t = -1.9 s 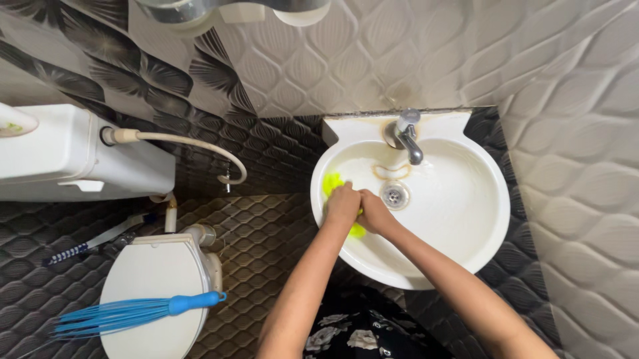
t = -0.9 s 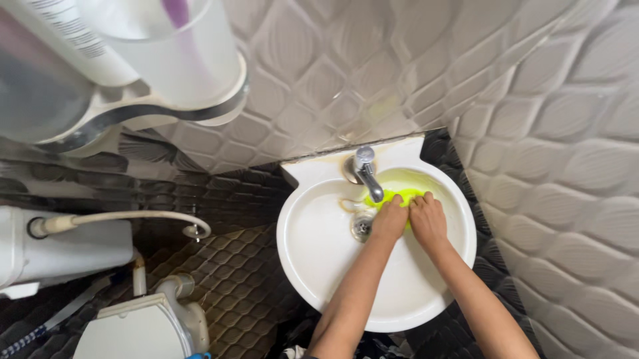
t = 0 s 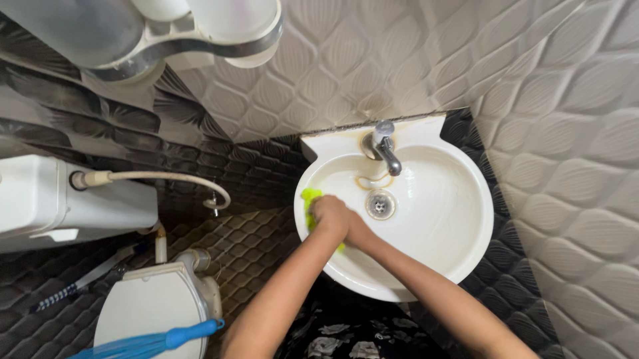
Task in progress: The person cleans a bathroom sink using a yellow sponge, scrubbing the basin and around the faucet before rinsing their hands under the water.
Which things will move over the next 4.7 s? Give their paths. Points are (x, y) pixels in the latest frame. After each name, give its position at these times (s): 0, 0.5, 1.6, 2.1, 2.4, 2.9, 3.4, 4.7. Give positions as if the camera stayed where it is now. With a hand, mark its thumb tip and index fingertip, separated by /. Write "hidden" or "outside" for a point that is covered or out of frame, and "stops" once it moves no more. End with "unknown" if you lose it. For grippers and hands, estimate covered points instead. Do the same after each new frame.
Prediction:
yellow mesh sponge: (318, 213) (352, 191) (420, 224) (341, 257) (378, 254) (388, 212) (403, 189) (418, 230)
left hand: (332, 215)/(327, 209) (360, 195)/(359, 196) (401, 224)/(405, 224) (348, 242)/(348, 238) (375, 248)/(376, 239) (401, 203)/(401, 204) (398, 195)/(400, 192) (415, 233)/(412, 230)
right hand: (328, 226)/(328, 216) (375, 199)/(370, 193) (409, 230)/(413, 219) (352, 271)/(358, 267) (392, 256)/(390, 253) (419, 207)/(414, 205) (413, 198)/(408, 194) (429, 242)/(428, 241)

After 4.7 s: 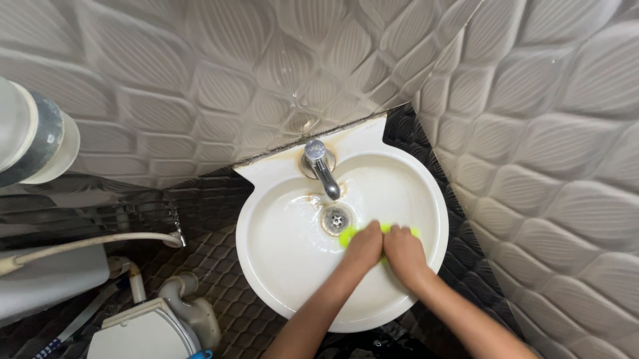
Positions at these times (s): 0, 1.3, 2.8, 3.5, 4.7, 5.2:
yellow mesh sponge: (380, 232) (378, 233) (288, 217) (281, 213) (254, 242) (260, 292)
left hand: (378, 236)/(376, 233) (379, 235)/(377, 234) (302, 212)/(302, 212) (292, 213)/(291, 211) (267, 257)/(270, 254) (256, 305)/(266, 284)
right hand: (393, 244)/(392, 243) (395, 235)/(395, 231) (320, 223)/(316, 218) (302, 218)/(296, 212) (271, 281)/(272, 268) (279, 311)/(279, 285)

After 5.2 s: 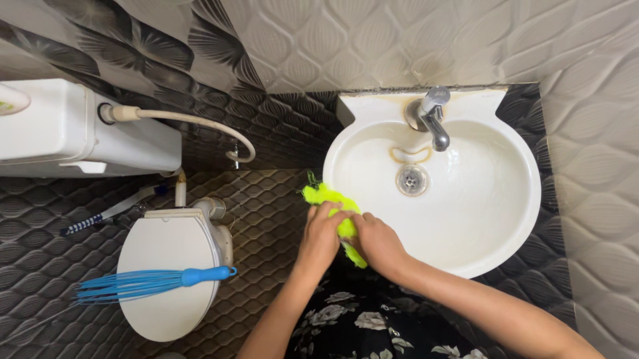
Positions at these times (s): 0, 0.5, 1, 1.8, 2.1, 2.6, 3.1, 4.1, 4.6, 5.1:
yellow mesh sponge: (337, 217) (354, 158) (393, 171) (401, 182) (417, 178) (370, 141) (386, 150) (443, 168) (449, 166) (442, 180)
chrome faucet handle: (438, 96) (438, 96) (452, 89) (458, 94) (453, 98) stops
left hand: (332, 227)/(350, 210) (351, 161)/(363, 158) (375, 173)/(386, 160) (403, 185)/(400, 173) (413, 183)/(407, 171) (369, 144)/(371, 135) (380, 142)/(388, 131) (436, 141)/(445, 151) (435, 141)/(443, 137) (447, 146)/(460, 153)
right hand: (348, 241)/(354, 219) (354, 179)/(366, 160) (420, 111)/(435, 102) (452, 101)/(444, 91) (469, 124)/(477, 117) (438, 141)/(434, 153) (434, 148)/(421, 148) (458, 168)/(460, 155) (467, 162)/(467, 148) (452, 172)/(448, 161)

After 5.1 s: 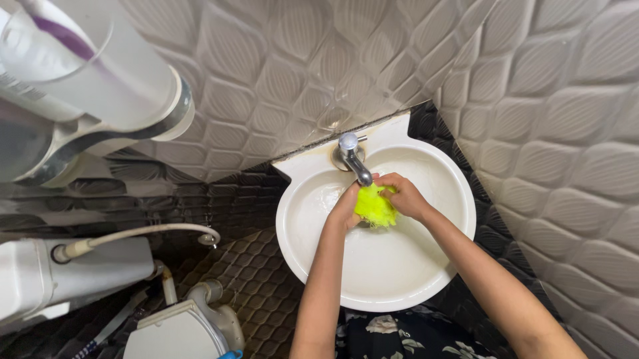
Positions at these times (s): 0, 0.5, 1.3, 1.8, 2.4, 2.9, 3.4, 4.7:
yellow mesh sponge: (375, 205) (368, 196) (363, 202) (370, 206) (373, 198) (372, 201) (369, 192) (359, 195)
left hand: (364, 178)/(379, 177) (348, 182)/(352, 175) (359, 197)/(354, 184) (357, 183)/(380, 195) (364, 185)/(364, 180) (349, 181)/(353, 187) (361, 187)/(362, 185) (349, 183)/(357, 179)
right hand: (383, 194)/(375, 185) (385, 180)/(378, 179) (370, 176)/(360, 177) (374, 178)/(366, 176) (375, 182)/(368, 178) (383, 195)/(371, 185) (379, 190)/(377, 168) (367, 209)/(376, 168)

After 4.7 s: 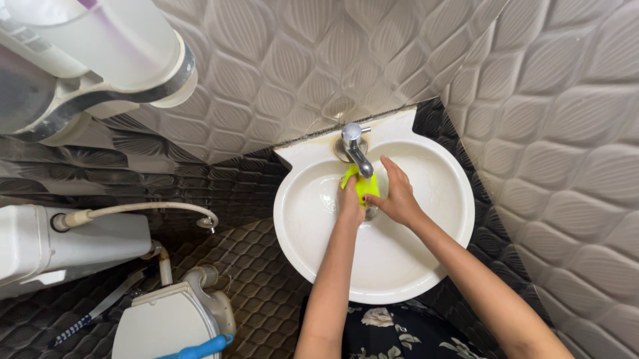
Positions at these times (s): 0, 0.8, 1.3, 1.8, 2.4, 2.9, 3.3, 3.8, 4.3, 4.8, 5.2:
yellow mesh sponge: (362, 185) (363, 190) (382, 182) (376, 175) (362, 184) (368, 186) (364, 189) (375, 188) (373, 199) (386, 182) (380, 180)
left hand: (353, 173)/(362, 170) (347, 170)/(356, 168) (365, 174)/(365, 166) (358, 168)/(369, 166) (350, 167)/(361, 171) (353, 168)/(370, 168) (363, 174)/(371, 174) (377, 191)/(375, 168) (372, 194)/(368, 174) (349, 180)/(359, 178) (360, 167)/(376, 164)
right hand: (369, 199)/(381, 159) (370, 188)/(368, 167) (383, 170)/(394, 159) (381, 175)/(387, 160) (392, 176)/(391, 159) (373, 186)/(377, 163) (377, 194)/(369, 174) (389, 175)/(373, 168) (366, 181)/(360, 175) (391, 158)/(389, 159) (400, 169)/(387, 162)

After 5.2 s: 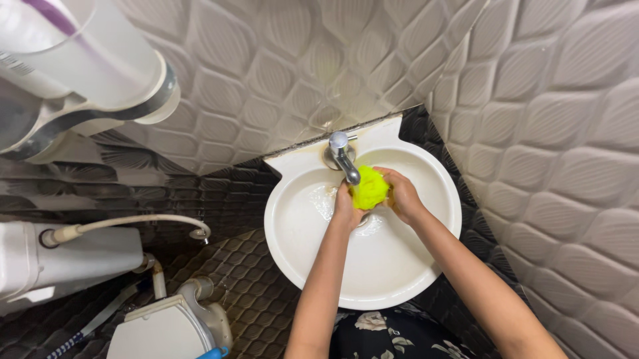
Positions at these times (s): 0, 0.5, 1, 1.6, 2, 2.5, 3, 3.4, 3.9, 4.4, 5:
yellow mesh sponge: (368, 187) (369, 179) (376, 188) (348, 200) (327, 196) (342, 197) (331, 188) (315, 149) (302, 160) (261, 178) (284, 193)
left hand: (348, 176)/(365, 172) (360, 166)/(367, 165) (374, 167)/(381, 176) (346, 187)/(352, 181) (332, 194)/(317, 186) (339, 190)/(330, 195) (333, 183)/(331, 184) (316, 142)/(296, 145) (305, 154)/(287, 148) (256, 172)/(245, 171) (273, 183)/(273, 179)
right hand: (388, 176)/(375, 170) (380, 188)/(378, 169) (408, 180)/(400, 174) (361, 198)/(357, 187) (346, 189)/(343, 189) (369, 177)/(360, 177) (359, 179)/(352, 179) (345, 123)/(339, 123) (375, 160)/(365, 173) (342, 173)/(334, 175) (366, 198)/(362, 194)

